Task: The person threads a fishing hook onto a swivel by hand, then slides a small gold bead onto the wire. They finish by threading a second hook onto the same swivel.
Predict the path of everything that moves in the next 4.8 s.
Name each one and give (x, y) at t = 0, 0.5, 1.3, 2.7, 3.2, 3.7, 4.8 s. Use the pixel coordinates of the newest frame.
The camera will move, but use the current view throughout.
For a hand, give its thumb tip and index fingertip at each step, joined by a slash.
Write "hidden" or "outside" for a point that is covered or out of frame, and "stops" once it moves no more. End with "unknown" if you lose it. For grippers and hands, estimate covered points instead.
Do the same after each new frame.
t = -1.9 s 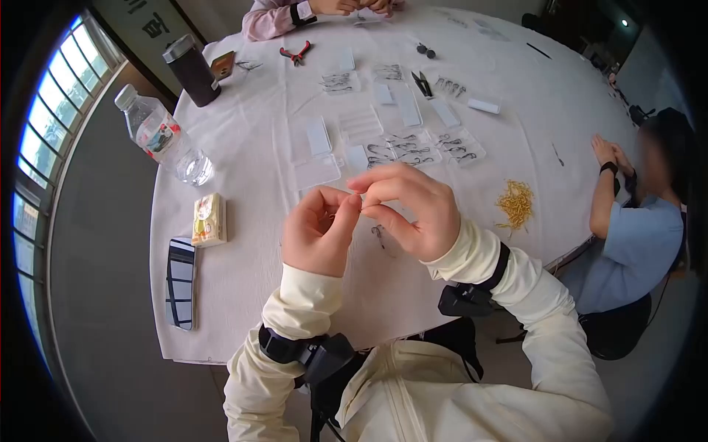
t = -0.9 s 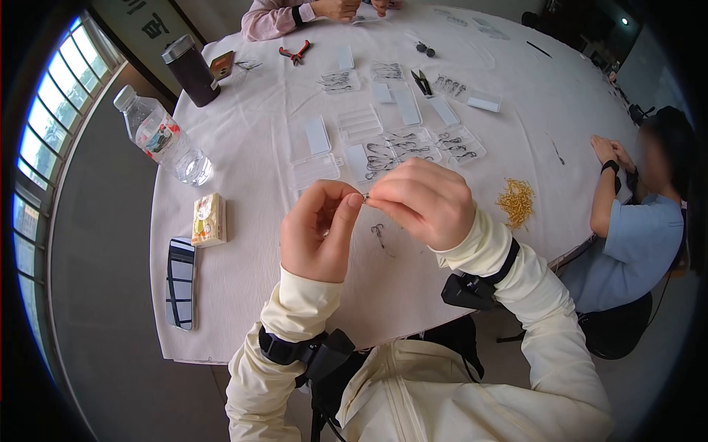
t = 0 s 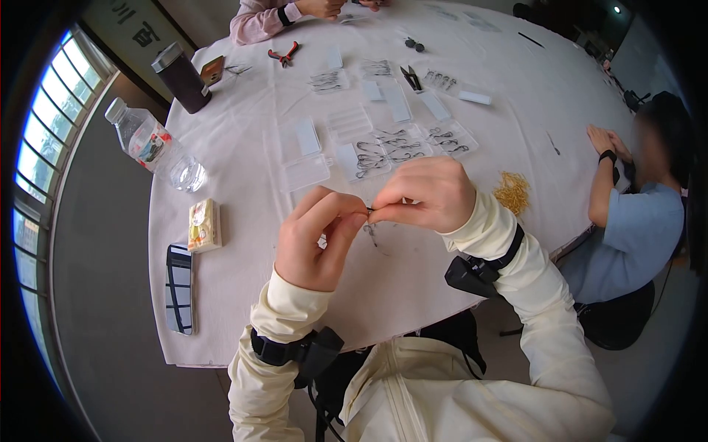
small gold swivel: (367, 210) (371, 215) (358, 206) (365, 207) (361, 190) stops
dark metal fishing hook: (371, 210) (372, 221) (363, 214) (367, 212) (352, 196) (358, 201) (359, 201)
left hand: (357, 216)/(360, 213) (361, 220)/(363, 219) (342, 200)/(347, 204) (354, 209)/(356, 209) (339, 200)/(342, 200) (349, 201)/(349, 198) (354, 203)/(353, 199)
right hand: (376, 215)/(388, 201) (374, 221)/(387, 212) (375, 201)/(365, 204) (371, 198)/(365, 210) (373, 182)/(374, 186) (377, 184)/(380, 180) (380, 180)/(382, 179)

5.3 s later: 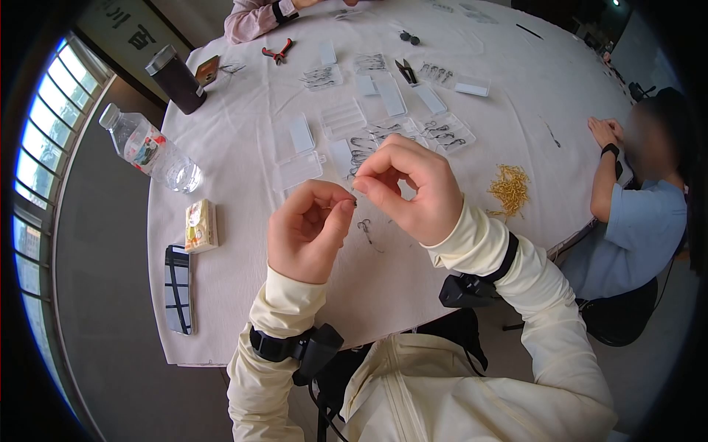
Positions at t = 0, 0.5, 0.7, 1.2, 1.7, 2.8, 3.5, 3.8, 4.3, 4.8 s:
small gold swivel: (353, 189) (353, 188) (353, 188) (352, 189) (347, 189) (342, 191) (330, 191) (327, 195) (334, 194) (347, 193)
dark metal fishing hook: (355, 203) (356, 201) (354, 200) hidden hidden hidden (340, 197) (336, 204) (341, 201) (351, 202)
left hand: (348, 206)/(347, 206) (350, 206)/(350, 204) (347, 202)/(348, 203) (350, 201)/(350, 203) (323, 192)/(333, 193) (330, 193)/(333, 191) (317, 192)/(317, 187) (315, 194)/(315, 191) (326, 196)/(326, 192) (334, 203)/(332, 196)

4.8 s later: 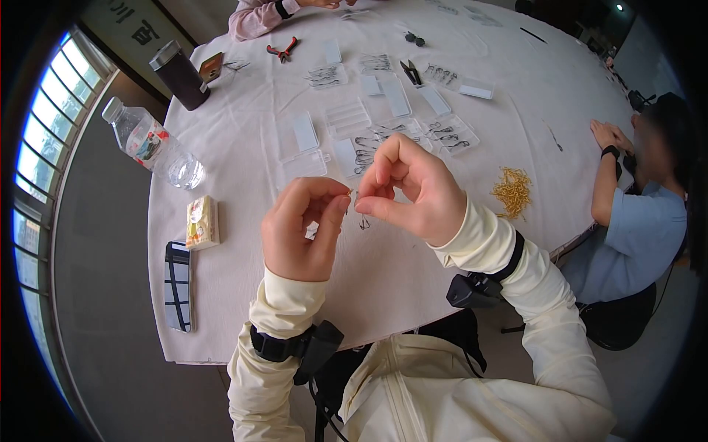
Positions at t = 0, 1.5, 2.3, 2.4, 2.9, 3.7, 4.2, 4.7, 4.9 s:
small gold swivel: (352, 192) (357, 197) (359, 203) (360, 201) (359, 200) (360, 202) stops
dark metal fishing hook: (356, 201) (355, 205) (358, 212) (356, 215) (359, 212) (360, 213) (360, 220) (362, 216) (358, 220)
left hand: (339, 201)/(338, 195) (342, 201)/(343, 196) (346, 204)/(349, 197) (347, 205)/(350, 198) (340, 206)/(345, 200) (348, 208)/(349, 204) (348, 213)/(345, 211) (351, 212)/(354, 205) (353, 212)/(355, 205)
right hand: (363, 208)/(385, 181) (365, 205)/(398, 183) (368, 210)/(404, 186) (369, 209)/(405, 184) (370, 204)/(363, 183) (369, 203)/(368, 194) (369, 209)/(370, 200) (373, 194)/(371, 192) (370, 201)/(370, 194)

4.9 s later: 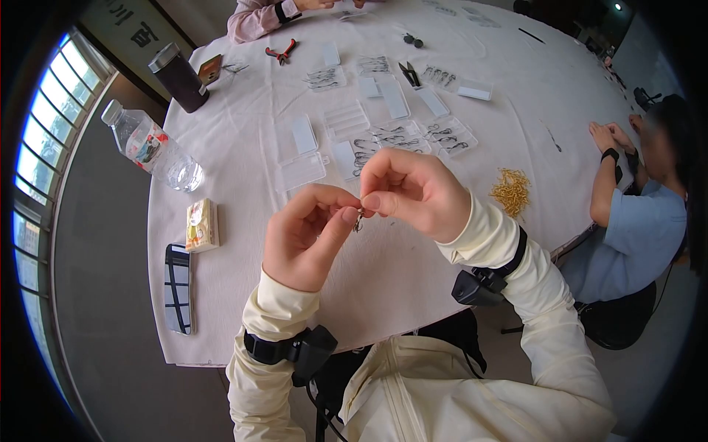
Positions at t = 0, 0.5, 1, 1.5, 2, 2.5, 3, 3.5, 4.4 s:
small gold swivel: (361, 210) (364, 213) (359, 210) (353, 207) (356, 199) (360, 203) (331, 190) (337, 195) (350, 198)
dark metal fishing hook: (360, 225) (358, 224) (356, 222) (355, 220) (364, 220) (368, 231) (335, 204) (349, 194) (355, 192)
left hand: (352, 214)/(354, 208) (359, 227)/(356, 221) (349, 216)/(344, 213) (345, 206)/(344, 208) (351, 203)/(349, 203) (354, 211)/(351, 211) (323, 192)/(324, 190) (326, 195)/(324, 195) (340, 205)/(340, 203)
right hand: (369, 204)/(369, 197) (369, 198)/(368, 192) (369, 208)/(367, 201) (368, 202)/(371, 197) (366, 195)/(359, 197) (368, 191)/(360, 201) (349, 213)/(337, 214) (360, 193)/(358, 191) (363, 196)/(366, 191)

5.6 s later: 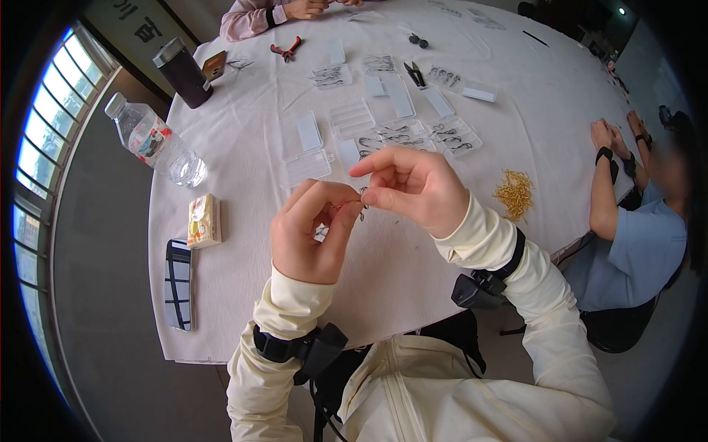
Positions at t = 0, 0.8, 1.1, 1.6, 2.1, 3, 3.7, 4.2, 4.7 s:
right hand: (369, 197)/(359, 182) (369, 199)/(378, 191) (378, 180)/(378, 184) (370, 190)/(371, 180) (372, 184)/(364, 174) (370, 191)/(373, 187) (374, 195)/(376, 193) (375, 173)/(379, 182) (369, 205)/(376, 193)

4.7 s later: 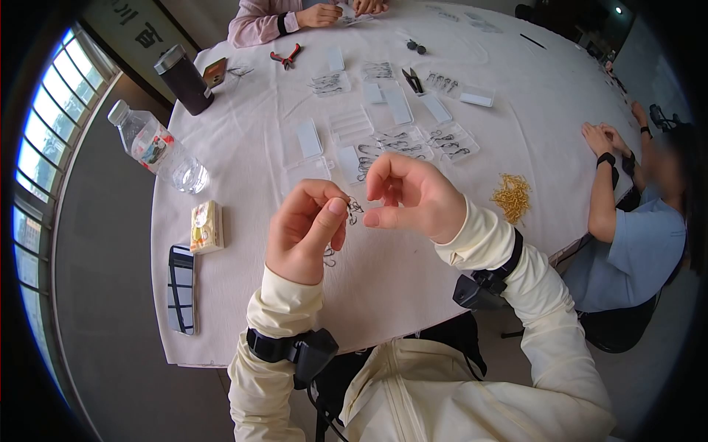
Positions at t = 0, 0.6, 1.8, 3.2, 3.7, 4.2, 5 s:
right hand: (368, 211)/(374, 199) (367, 214)/(357, 200) (376, 201)/(368, 193) (374, 190)/(373, 192) (364, 203)/(363, 202) (363, 200)/(374, 198) (371, 222)/(382, 213)

